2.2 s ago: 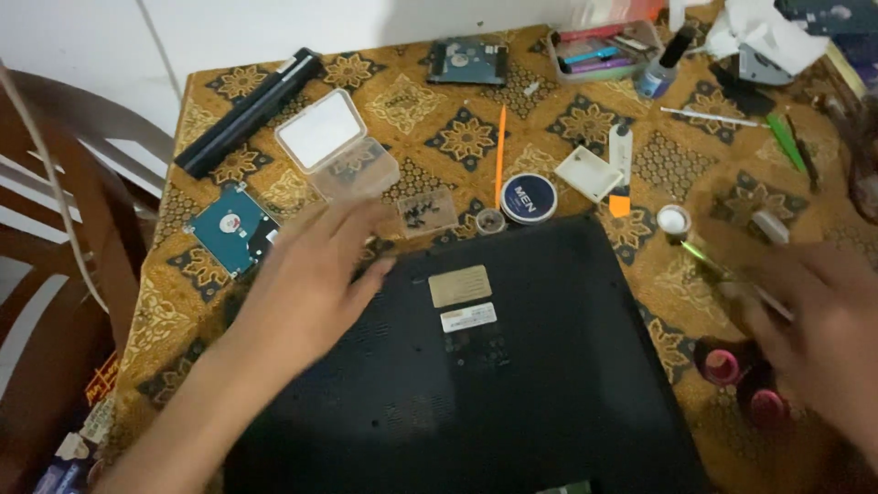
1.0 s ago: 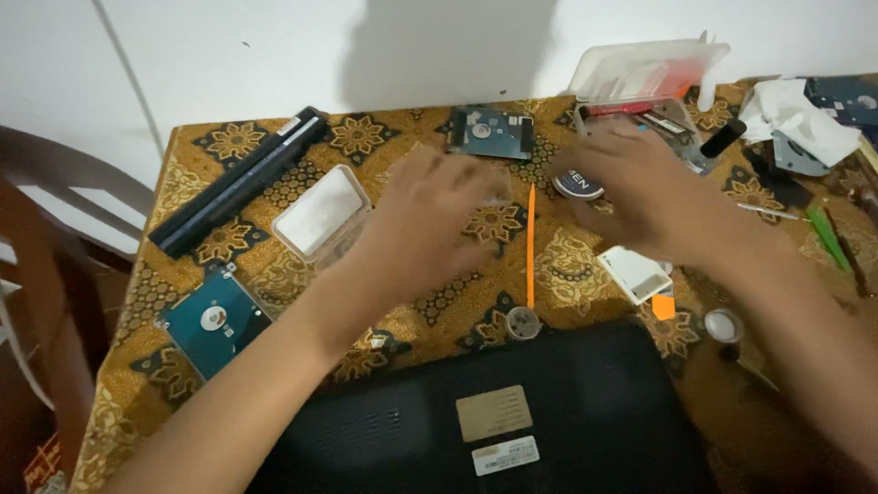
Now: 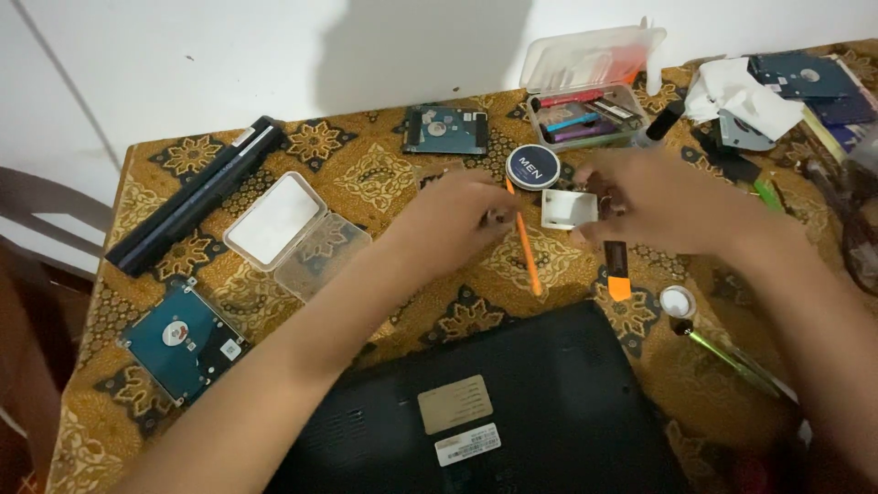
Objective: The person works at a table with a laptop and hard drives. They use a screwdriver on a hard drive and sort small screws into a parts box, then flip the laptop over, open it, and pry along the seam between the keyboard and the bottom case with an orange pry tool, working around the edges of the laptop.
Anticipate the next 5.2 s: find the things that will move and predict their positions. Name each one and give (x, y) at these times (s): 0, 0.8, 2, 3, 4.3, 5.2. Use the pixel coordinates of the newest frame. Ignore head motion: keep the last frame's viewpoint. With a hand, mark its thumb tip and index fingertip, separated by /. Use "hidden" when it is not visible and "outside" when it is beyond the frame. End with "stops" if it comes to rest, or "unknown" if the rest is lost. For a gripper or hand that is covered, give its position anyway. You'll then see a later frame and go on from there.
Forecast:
small round clear screw cup: (497, 215) hidden (490, 197) stops
orange spudger stick: (524, 240) (557, 233) (550, 230) stops
metal pry tool with orange tip: (616, 258) (616, 258) (669, 245) hidden hidden hidden
small round white cap: (676, 301) (676, 301) hidden (714, 323) (646, 213) (646, 213)
thin metal pin: hidden hidden hidden hidden (657, 251) (582, 195)
left hand: (506, 228)/(521, 209) (490, 214)/(492, 197) (458, 454)/(449, 358) (450, 444)/(440, 346) (462, 446)/(440, 352) (460, 448)/(444, 350)
right hand: (575, 241)/(583, 193) (634, 241)/(631, 182) (679, 268)/(694, 214) (739, 313)/(745, 271) (655, 290)/(669, 254) (610, 187)/(618, 177)

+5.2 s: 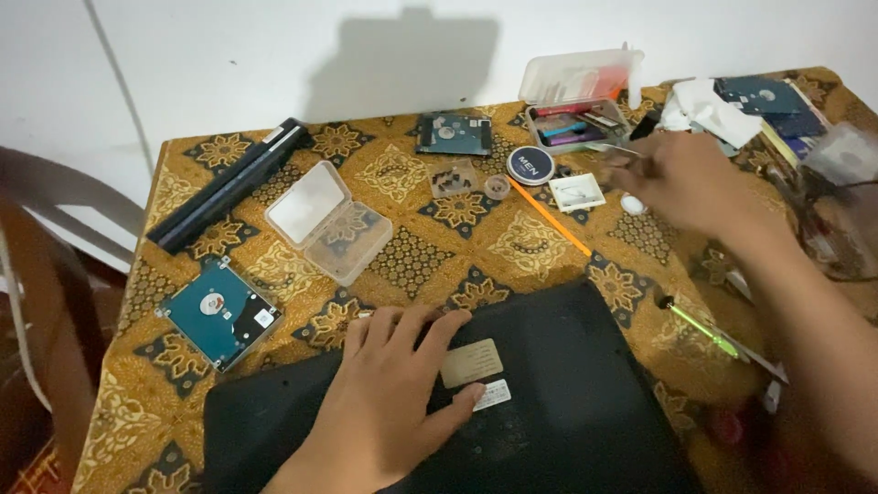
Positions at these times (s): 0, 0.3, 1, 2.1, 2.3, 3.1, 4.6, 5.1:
black Acer laptop: (453, 409) (453, 409) (453, 409) (453, 409) (453, 409) (452, 471) (413, 493) (426, 461)
metal pry tool with orange tip: hidden hidden hidden (775, 473) outside hidden hidden hidden
small round white cap: (634, 203) (639, 200) (577, 196) stops
left hand: (478, 389)/(463, 309) (482, 392)/(462, 314) (482, 390)/(466, 310) (556, 405)/(540, 317) (558, 410)/(536, 319) outside unknown
right hand: (604, 179)/(611, 173) (636, 216)/(650, 180) (682, 188)/(684, 192) (751, 472)/(726, 456) outside/(749, 489) (656, 416)/(670, 436) (724, 423)/(742, 423) unknown

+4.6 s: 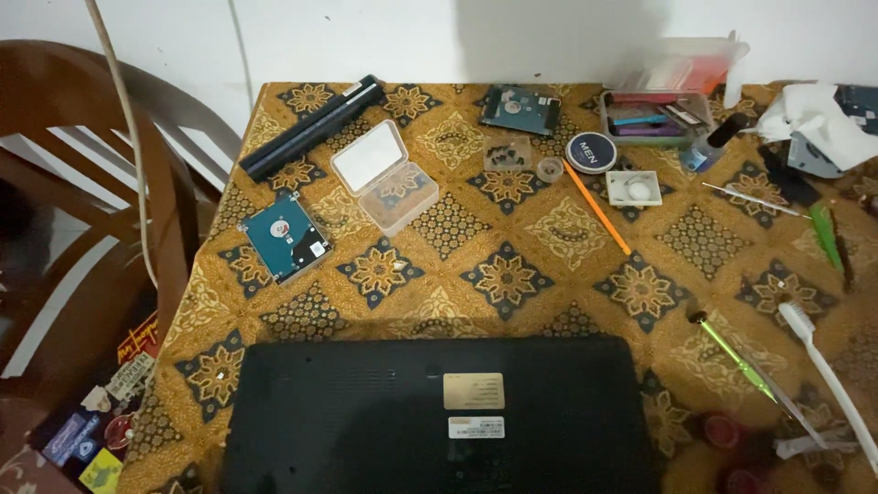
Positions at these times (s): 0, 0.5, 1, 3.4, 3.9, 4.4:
black Acer laptop: (439, 432) (453, 400) (482, 335) (540, 349) (503, 337) (523, 366)

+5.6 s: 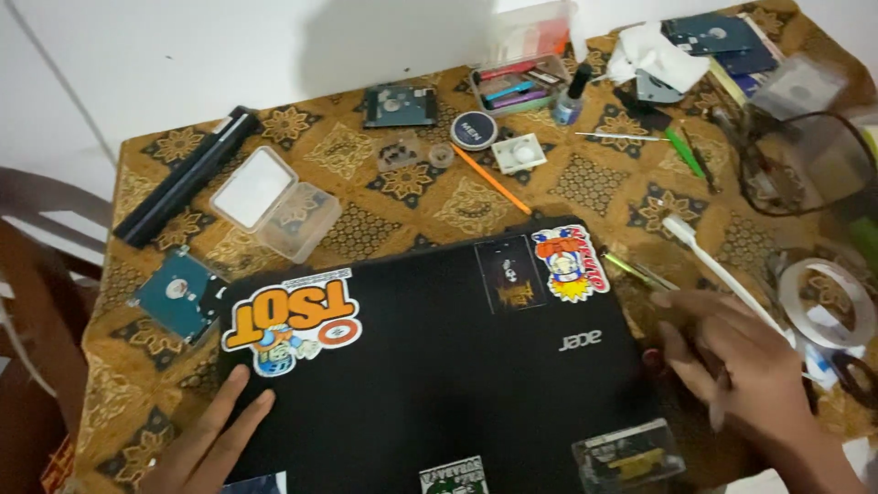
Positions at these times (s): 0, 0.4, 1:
left hand: (259, 462)/(265, 399) (246, 446)/(257, 403) outside/(478, 469)
right hand: (668, 344)/(699, 347) (692, 339)/(707, 319) (679, 453)/(681, 423)

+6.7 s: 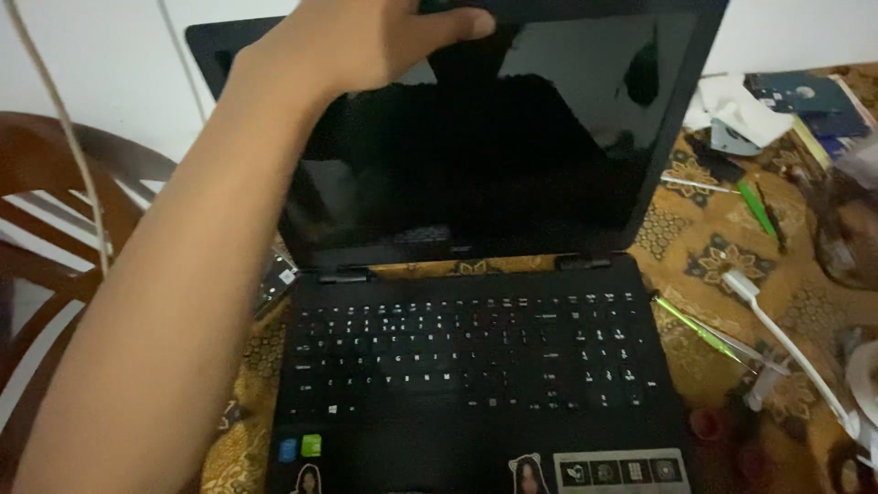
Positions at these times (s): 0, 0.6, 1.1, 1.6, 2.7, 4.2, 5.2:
metal pry tool with orange tip: hidden hidden (741, 231) (704, 235) (712, 243) outside outside
left hand: (476, 32)/(455, 8) (524, 330)/(534, 272) (539, 341)/(513, 264) (527, 321)/(511, 271) (523, 323)/(499, 264) (549, 363)/(544, 288) (709, 479)/(746, 460)

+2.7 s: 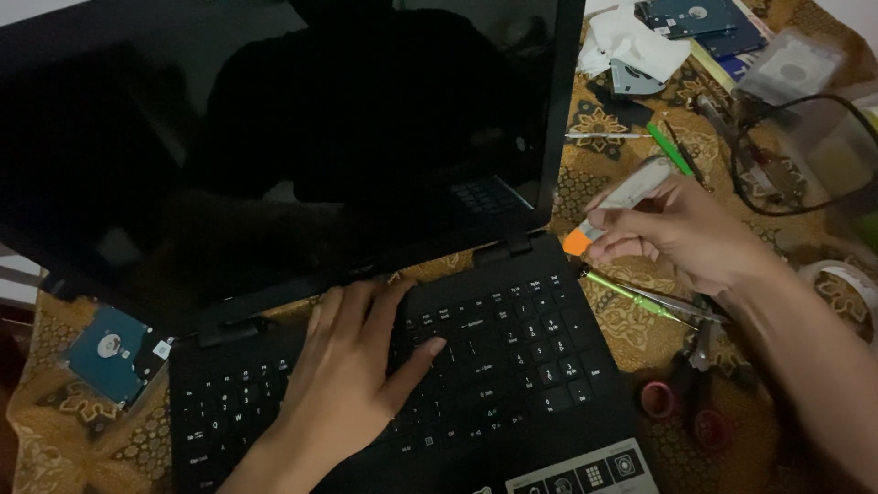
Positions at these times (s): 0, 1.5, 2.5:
metal pry tool with orange tip: (619, 204) (757, 448) outside
left hand: (434, 343)/(397, 281) (467, 384)/(448, 300) (647, 469)/(680, 438)
right hand: (605, 218)/(594, 208) (768, 448)/(765, 427) outside

